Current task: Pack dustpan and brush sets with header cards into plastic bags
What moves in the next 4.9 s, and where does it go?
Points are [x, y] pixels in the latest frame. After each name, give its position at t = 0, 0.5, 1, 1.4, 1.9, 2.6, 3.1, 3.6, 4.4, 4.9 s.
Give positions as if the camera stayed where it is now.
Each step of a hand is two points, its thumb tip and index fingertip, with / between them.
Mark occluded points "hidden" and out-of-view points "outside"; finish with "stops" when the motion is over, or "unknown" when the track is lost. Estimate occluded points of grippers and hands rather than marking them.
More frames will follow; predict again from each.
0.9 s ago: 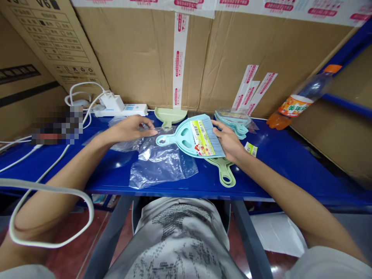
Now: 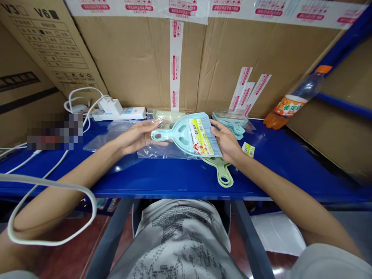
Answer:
clear plastic bag: [170, 139] [172, 136] [174, 134] [175, 137] [176, 138] [178, 138] stops
left hand: [161, 123]/[169, 124] [154, 116]/[150, 119] [162, 123]/[163, 119] [165, 129]/[163, 130] [162, 123]/[162, 126] [163, 126]/[164, 126] [163, 125]/[161, 126] [163, 125]/[162, 126] stops
right hand: [208, 127]/[205, 120] [210, 124]/[209, 118] [210, 125]/[210, 119] [209, 124]/[210, 113] [200, 135]/[195, 126] [200, 131]/[202, 120] [196, 138]/[199, 116] [194, 147]/[196, 117] [197, 136]/[198, 119] [201, 131]/[200, 119]

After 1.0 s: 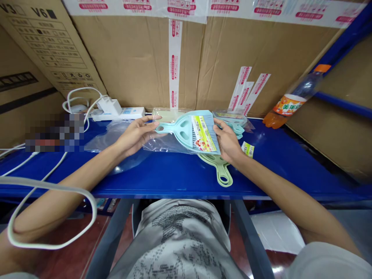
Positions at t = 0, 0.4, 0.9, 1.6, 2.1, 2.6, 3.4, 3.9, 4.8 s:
clear plastic bag: [173, 133] [175, 137] [175, 137] [178, 138] [178, 137] [179, 137] stops
left hand: [161, 123]/[162, 118] [164, 128]/[162, 130] [161, 123]/[161, 126] [162, 126]/[163, 126] [162, 125]/[160, 126] [162, 125]/[161, 126] stops
right hand: [209, 124]/[209, 119] [208, 124]/[209, 113] [199, 134]/[194, 126] [200, 130]/[201, 119] [195, 138]/[198, 116] [193, 146]/[195, 116] [196, 136]/[197, 119] [200, 130]/[199, 118] [210, 120]/[211, 111]

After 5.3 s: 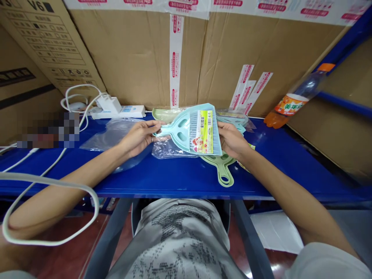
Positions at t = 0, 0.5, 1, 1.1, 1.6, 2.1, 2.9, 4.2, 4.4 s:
light blue dustpan and brush set with header card: [194, 130] [187, 126] [187, 128] [186, 127] [187, 129] [186, 126] [188, 130] stops
clear plastic bag: [186, 135] [193, 127] [193, 130] [192, 129] [192, 132] [194, 128] [195, 132] [198, 133] [198, 133]
left hand: [163, 126]/[166, 126] [158, 122]/[161, 123] [160, 121]/[158, 126] [159, 121]/[160, 123] [162, 123]/[160, 127] [160, 120]/[161, 123] [161, 122]/[162, 125] stops
right hand: [204, 125]/[199, 123] [215, 119]/[220, 110] [205, 128]/[203, 121] [207, 126]/[204, 116] [199, 138]/[197, 126] [212, 122]/[210, 109] [210, 122]/[204, 120] [217, 119]/[220, 109] [216, 114]/[217, 113]

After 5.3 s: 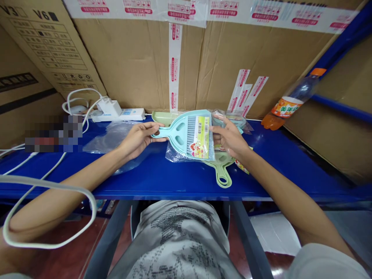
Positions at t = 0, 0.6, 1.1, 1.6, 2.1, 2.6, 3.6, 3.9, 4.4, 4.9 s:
light blue dustpan and brush set with header card: [188, 135] [190, 139] [189, 136] [189, 136] [190, 136] [236, 103] [227, 119] [225, 120] [229, 118] [229, 118]
green dustpan and brush set with header card: [219, 159] [219, 159] [219, 159] [219, 159] [219, 159] [219, 159] [219, 159] [219, 159] [219, 159] [213, 153]
clear plastic bag: [196, 136] [195, 140] [195, 138] [195, 137] [197, 137] [238, 101] [229, 118] [227, 119] [230, 118] [230, 118]
right hand: [206, 128]/[211, 116] [205, 123]/[208, 120] [211, 117]/[210, 120] [214, 115]/[219, 127] [202, 130]/[214, 126] [253, 93]/[254, 84] [232, 111]/[232, 112] [227, 117]/[227, 123] [214, 146]/[207, 140] [232, 177]/[204, 147]

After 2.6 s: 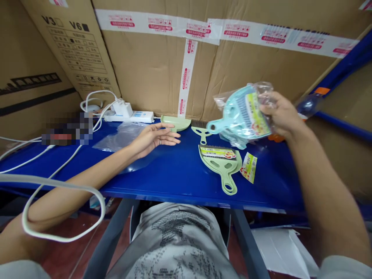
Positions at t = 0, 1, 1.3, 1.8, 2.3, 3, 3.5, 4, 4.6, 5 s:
light blue dustpan and brush set with header card: [243, 114] [233, 128] [231, 129] [237, 129] stops
green dustpan and brush set with header card: [221, 160] [221, 160] [221, 160] [221, 160] [219, 160] [202, 161] [206, 161] [198, 157] [195, 153] [198, 149]
clear plastic bag: [244, 112] [234, 127] [232, 128] [239, 128] stops
left hand: [172, 131]/[174, 128] [172, 138]/[174, 130] [172, 138]/[173, 130] [173, 137]/[173, 131] [171, 137]/[173, 131] [182, 147]/[180, 146] [185, 199]/[189, 188] [176, 175]/[166, 167] [171, 156]/[154, 150] [174, 157]/[158, 154]
right hand: [258, 106]/[260, 98] [237, 120]/[237, 121] [232, 126]/[232, 131] [219, 153]/[213, 146] [235, 184]/[210, 153] [198, 187]/[186, 156] [214, 147]/[212, 149] [212, 153]/[216, 154] [209, 144]/[210, 135] [207, 153]/[203, 140]

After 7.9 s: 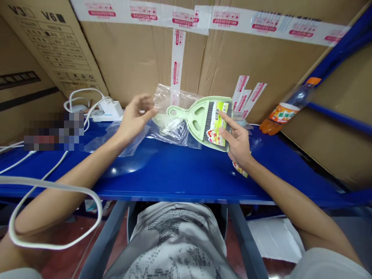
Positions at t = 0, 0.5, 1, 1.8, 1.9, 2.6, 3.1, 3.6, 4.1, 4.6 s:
green dustpan and brush set with header card: [206, 122] [200, 130] [199, 133] [199, 132] [199, 132] [198, 128] [195, 129] [196, 131] stops
clear plastic bag: [176, 116] [184, 131] [186, 136] [188, 135] [188, 135] [204, 130] [204, 131] [203, 133] stops
left hand: [160, 110]/[154, 98] [179, 126]/[178, 127] [174, 127]/[177, 128] [171, 124]/[177, 125] stops
right hand: [217, 128]/[217, 111] [211, 134]/[210, 118] [207, 138]/[205, 123] [217, 129]/[213, 128] [217, 130]/[215, 130] [228, 117]/[229, 120] [222, 126]/[229, 117] [215, 132]/[212, 128] [219, 124]/[210, 119] [212, 135]/[221, 114]

